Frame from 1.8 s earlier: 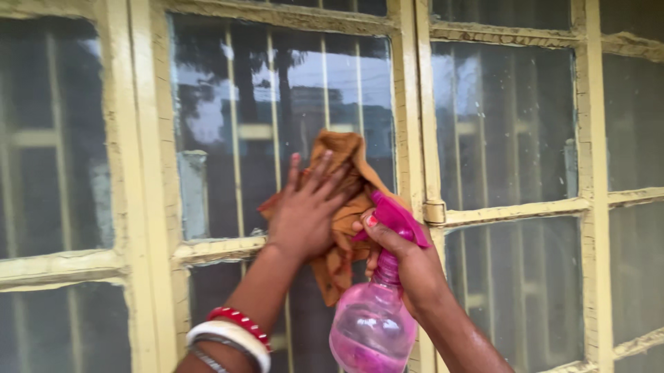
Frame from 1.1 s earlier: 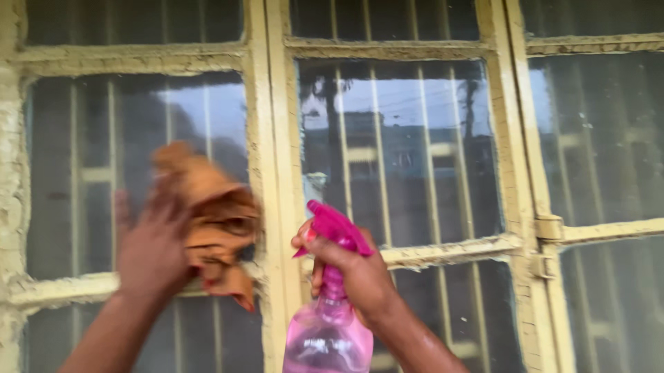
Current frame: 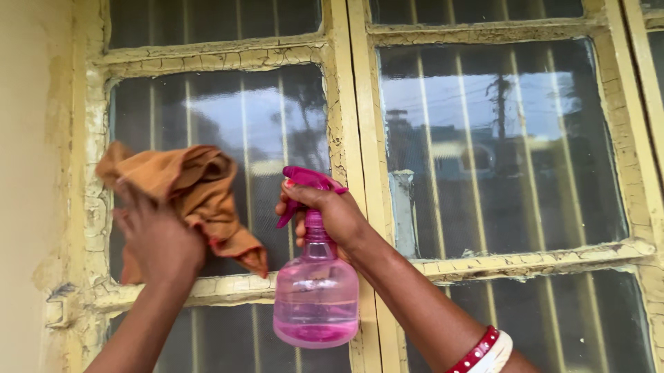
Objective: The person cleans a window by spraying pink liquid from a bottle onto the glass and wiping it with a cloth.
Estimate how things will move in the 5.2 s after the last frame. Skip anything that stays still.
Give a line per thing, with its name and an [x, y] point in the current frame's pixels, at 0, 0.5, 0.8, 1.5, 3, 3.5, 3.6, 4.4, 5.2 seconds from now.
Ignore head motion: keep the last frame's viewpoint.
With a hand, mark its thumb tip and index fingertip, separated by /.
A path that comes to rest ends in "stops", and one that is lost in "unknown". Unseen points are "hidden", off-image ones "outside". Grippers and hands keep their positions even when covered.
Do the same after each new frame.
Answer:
orange cloth: [182, 202] [162, 183] [231, 191] [238, 202] [269, 179] [166, 145] [174, 145] [229, 166] [248, 221]
pink spray bottle: [316, 269] [317, 277] [318, 277] [341, 279] [340, 280] [333, 282] [333, 282] [342, 285] [338, 286]
left hand: [192, 214]/[159, 179] [188, 190]/[164, 156] [255, 205]/[238, 155] [254, 210]/[248, 153] [285, 191]/[312, 142] [201, 157]/[167, 94] [209, 146]/[172, 92] [242, 177]/[257, 124] [268, 233]/[274, 178]
right hand: [290, 187]/[282, 194] [289, 198]/[283, 204] [289, 206]/[286, 206] [310, 205]/[313, 214] [317, 209]/[315, 216] [304, 206]/[297, 210] [302, 207]/[294, 209] [312, 207]/[304, 212] [316, 207]/[315, 214]

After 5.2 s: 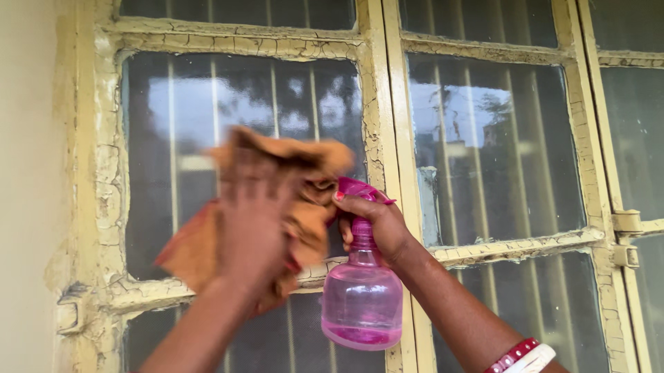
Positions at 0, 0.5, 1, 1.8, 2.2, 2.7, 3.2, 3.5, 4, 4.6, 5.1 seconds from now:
orange cloth: [265, 212] [168, 156] [216, 141] [222, 186] [145, 199] [270, 206] [140, 201] [154, 205] [273, 215] [152, 209] [269, 216]
left hand: [283, 225]/[294, 168] [187, 162]/[178, 104] [265, 140]/[248, 91] [243, 205]/[256, 147] [183, 210]/[170, 152] [290, 232]/[309, 173] [159, 217]/[159, 163] [186, 231]/[184, 168] [268, 224]/[292, 174] [182, 220]/[161, 160] [275, 267]/[295, 182]
right hand: [339, 198]/[336, 205] [337, 198]/[328, 204] [331, 198]/[321, 203] [338, 201]/[328, 204] [336, 205]/[327, 210] [339, 201]/[343, 213] [337, 202]/[328, 208] [335, 204]/[325, 211] [338, 204]/[340, 215] [340, 202]/[329, 209] [337, 203]/[345, 220]

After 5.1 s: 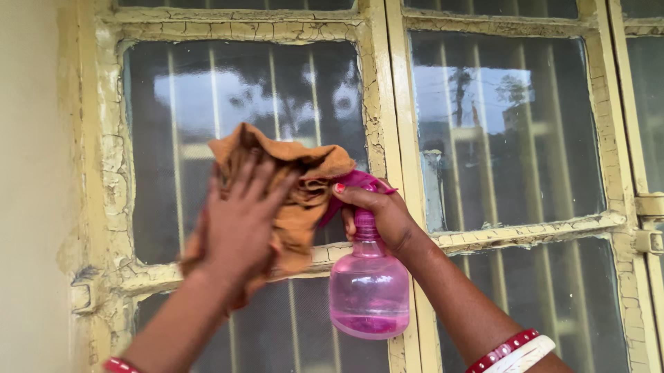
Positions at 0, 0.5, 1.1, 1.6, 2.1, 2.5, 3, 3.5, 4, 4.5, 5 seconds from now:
orange cloth: [270, 202] [155, 206] [266, 217] [145, 211] [220, 207] [277, 227] [155, 213] [250, 251] [247, 146] [319, 131] [298, 196]
pink spray bottle: [368, 263] [368, 268] [368, 265] [370, 267] [374, 267] [374, 268] [375, 270] [367, 274] [392, 262] [399, 246] [416, 250]
left hand: [277, 252]/[295, 168] [170, 215]/[166, 153] [270, 236]/[297, 179] [158, 219]/[152, 163] [239, 218]/[222, 155] [279, 229]/[301, 171] [159, 221]/[161, 166] [248, 253]/[265, 196] [274, 147]/[262, 90] [340, 144]/[354, 92] [298, 205]/[341, 170]
right hand: [337, 189]/[345, 206] [335, 193]/[328, 200] [337, 190]/[342, 204] [340, 191]/[331, 197] [339, 192]/[334, 199] [344, 190]/[349, 208] [344, 192]/[335, 200] [332, 205]/[328, 204] [372, 187]/[362, 191] [377, 179]/[370, 182] [389, 179]/[380, 183]

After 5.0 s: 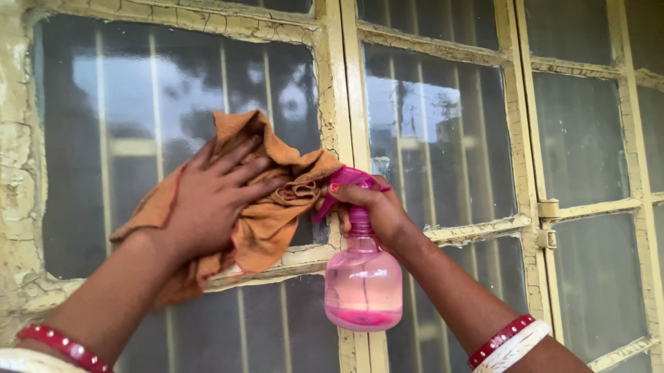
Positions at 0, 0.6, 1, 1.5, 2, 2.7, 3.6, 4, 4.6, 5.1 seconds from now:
orange cloth: [237, 205] [85, 183] [97, 217] [263, 202] [86, 164] [49, 237] [119, 223] [57, 247] [131, 275] [72, 262]
pink spray bottle: [362, 258] [361, 263] [347, 267] [341, 268] [351, 272] [293, 296] [297, 299] [297, 301] stops
left hand: [237, 216]/[284, 177] [123, 179]/[112, 116] [145, 260]/[120, 160] [279, 233]/[286, 169] [107, 182]/[110, 110] [66, 248]/[69, 180] [110, 245]/[136, 173] [76, 263]/[73, 180] [127, 276]/[163, 200] [82, 253]/[76, 180]
right hand: [335, 187]/[326, 191] [334, 193]/[324, 196] [318, 197]/[310, 201] [323, 196]/[322, 202] [328, 200]/[318, 206] [262, 221]/[255, 222] [271, 223]/[265, 225] [268, 225]/[263, 230] [269, 232]/[261, 232] [263, 232]/[257, 234]

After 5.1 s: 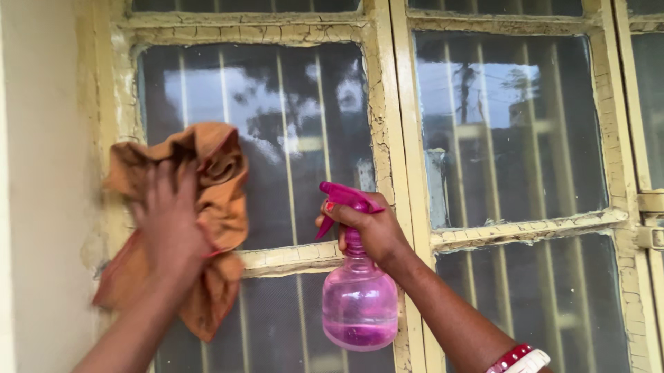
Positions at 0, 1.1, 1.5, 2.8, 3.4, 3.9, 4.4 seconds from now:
orange cloth: [187, 223] [181, 144] [211, 128] [172, 185] [174, 287] [193, 344] [203, 358]
pink spray bottle: [358, 276] [364, 258] [361, 253] [363, 267] [302, 358] outside outside
left hand: [193, 217]/[189, 160] [236, 144]/[194, 91] [237, 101]/[201, 67] [217, 180]/[187, 111] [215, 272]/[186, 225] [235, 323]/[194, 280] [207, 310]/[179, 297]
right hand: [329, 207]/[324, 209] [340, 195]/[333, 199] [334, 195]/[328, 200] [334, 203]/[328, 208] [276, 320]/[272, 304] [271, 345]/[271, 339] [304, 352]/[301, 345]

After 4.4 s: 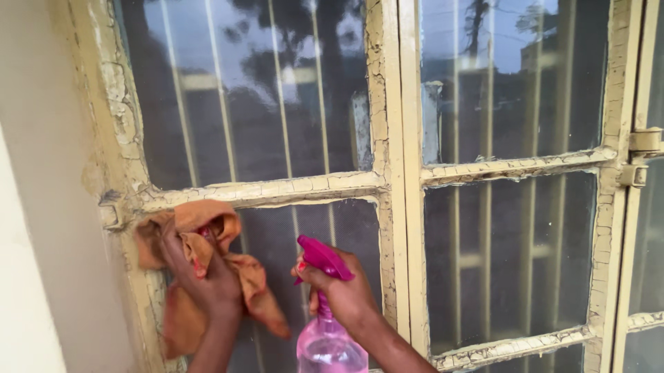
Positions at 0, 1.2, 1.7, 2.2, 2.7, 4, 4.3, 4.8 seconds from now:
orange cloth: [207, 271] [344, 238] [238, 262] [176, 289] [178, 290] [177, 335] [172, 341] [190, 344]
pink spray bottle: [329, 321] [414, 264] [391, 279] [274, 330] [290, 359] outside outside outside
left hand: [207, 229]/[178, 217] [384, 234]/[361, 196] [254, 278]/[245, 235] [176, 284]/[177, 250] [203, 273]/[177, 239] [185, 337]/[193, 295] [190, 327]/[190, 296] [214, 331]/[184, 302]
right hand: [302, 268]/[300, 262] [389, 231]/[383, 220] [365, 259]/[357, 250] [244, 305]/[246, 295] [269, 303]/[272, 294] [267, 359]/[268, 346] [268, 364]/[270, 352] [296, 358]/[297, 349]

